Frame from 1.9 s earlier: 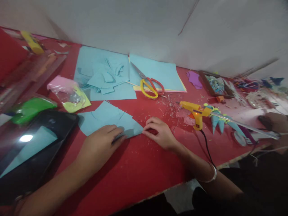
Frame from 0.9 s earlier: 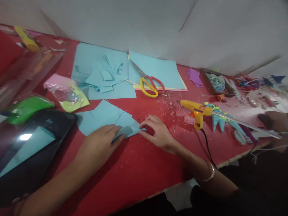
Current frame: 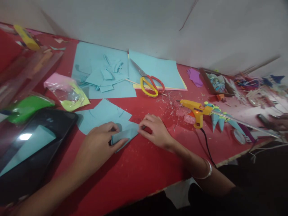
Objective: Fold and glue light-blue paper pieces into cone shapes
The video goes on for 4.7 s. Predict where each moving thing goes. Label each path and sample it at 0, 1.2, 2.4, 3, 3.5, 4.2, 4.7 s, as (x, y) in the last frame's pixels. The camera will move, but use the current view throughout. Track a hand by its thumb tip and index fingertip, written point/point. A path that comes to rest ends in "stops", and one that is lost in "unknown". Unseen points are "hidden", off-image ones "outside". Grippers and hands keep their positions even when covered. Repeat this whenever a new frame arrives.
left hand: (125, 137)/(117, 140) (119, 141)/(111, 151) (116, 141)/(108, 150) (116, 140)/(109, 150) (114, 140)/(111, 143) (106, 155)/(132, 144) (90, 171)/(118, 156)
right hand: (137, 130)/(140, 131) (138, 131)/(142, 133) (145, 128)/(143, 129) (142, 130)/(143, 132) (142, 129)/(144, 130) (142, 129)/(143, 130) (134, 147)/(126, 144)

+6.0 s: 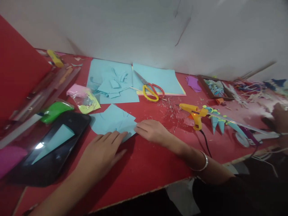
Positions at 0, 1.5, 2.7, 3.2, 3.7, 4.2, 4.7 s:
light-blue paper piece: (127, 129) (131, 140) (132, 138) (133, 138) (133, 139) (133, 139) (130, 141)
left hand: (122, 145)/(126, 134) (123, 154)/(117, 161) (117, 153)/(130, 148) (115, 155)/(128, 147) (115, 154)/(129, 145) (115, 156)/(130, 142) (113, 155)/(129, 138)
right hand: (138, 130)/(137, 131) (133, 145)/(139, 144) (132, 140)/(138, 139) (131, 172)/(121, 158) (140, 162)/(132, 149) (152, 146)/(145, 139) (137, 143)/(127, 134)

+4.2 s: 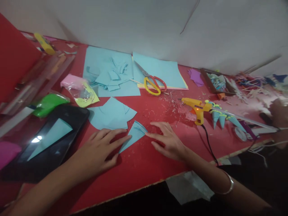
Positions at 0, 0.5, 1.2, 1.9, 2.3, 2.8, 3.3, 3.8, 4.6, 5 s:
light-blue paper piece: (135, 134) (131, 136) (141, 127) (142, 128) stops
yellow hot glue gun: (198, 107) (198, 107) (198, 107) (198, 107) (199, 105) (173, 123) (164, 129) (165, 129) (166, 128) (167, 127)
left hand: (116, 150)/(131, 137) (114, 150)/(130, 133) (136, 154)/(145, 139) (135, 135)/(141, 128) (134, 135)/(142, 128) stops
right hand: (154, 141)/(146, 134) (139, 138)/(128, 128) (164, 120)/(158, 124) (199, 117)/(197, 113) (197, 112)/(196, 110) (169, 132)/(182, 131) (169, 134)/(174, 136) (171, 135)/(175, 136) (173, 134)/(175, 135) (173, 133)/(176, 134)

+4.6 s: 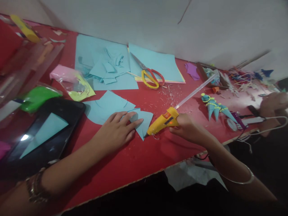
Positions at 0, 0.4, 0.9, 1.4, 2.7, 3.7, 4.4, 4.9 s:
light-blue paper piece: (142, 121) (142, 121) (142, 121) (142, 121) (139, 121) (138, 108) (140, 122) (140, 117)
yellow hot glue gun: (165, 121) (166, 119) (170, 111) (173, 106) (190, 97) stops
left hand: (133, 129)/(142, 121) (134, 129)/(142, 120) (134, 129)/(142, 120) (133, 129)/(142, 120) (130, 117)/(129, 111) (128, 111)/(123, 103) (137, 116)/(133, 109) (130, 111)/(133, 113)
right hand: (171, 126)/(173, 127) (171, 126)/(174, 126) (175, 118)/(181, 120) (176, 113)/(179, 116) (187, 106)/(189, 103) (142, 101)/(135, 114) (140, 121)/(134, 120) (137, 115)/(136, 119)

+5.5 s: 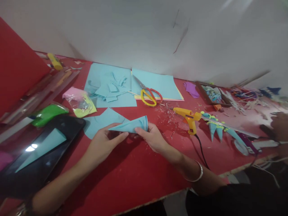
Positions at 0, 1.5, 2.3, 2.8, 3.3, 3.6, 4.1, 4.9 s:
light-blue paper piece: (133, 126) (134, 126) (133, 125) (133, 125) (131, 131) stops
left hand: (129, 132)/(129, 130) (122, 125)/(123, 131) (117, 123)/(119, 130) (120, 127)/(122, 132) (125, 133)/(123, 144) (127, 135)/(123, 147) (125, 133)/(124, 148) (123, 131)/(118, 143)
right hand: (135, 128)/(134, 131) (135, 128)/(137, 141) (135, 128)/(138, 137) (135, 128)/(137, 138) (131, 135)/(135, 144) (130, 136)/(136, 142) (134, 128)/(135, 135) (140, 120)/(140, 132)

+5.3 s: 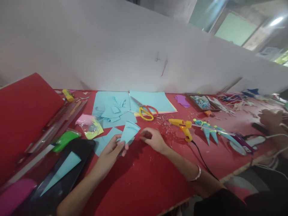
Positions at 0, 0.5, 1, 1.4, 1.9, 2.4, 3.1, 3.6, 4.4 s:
light-blue paper piece: (129, 133) (123, 128) (138, 116) (131, 130) (140, 122) (120, 116) (117, 106) (112, 107) (93, 92)
scissors with yellow and red handles: (144, 108) (144, 108) (144, 108) (144, 108) (144, 108) (144, 108) (142, 108) (141, 107) (141, 121)
left hand: (127, 141)/(125, 141) (124, 139)/(126, 145) (119, 137)/(125, 140) (125, 143)/(121, 159) (121, 155)/(124, 158) (129, 124)/(124, 128) (119, 110)/(113, 118) (113, 111)/(110, 116) (99, 97)/(95, 107)
right hand: (140, 136)/(142, 135) (125, 128)/(133, 135) (143, 113)/(147, 123) (135, 126)/(141, 136) (144, 119)/(149, 130) (125, 117)/(133, 126) (141, 111)/(143, 109) (141, 110)/(143, 110) (134, 130)/(143, 127)

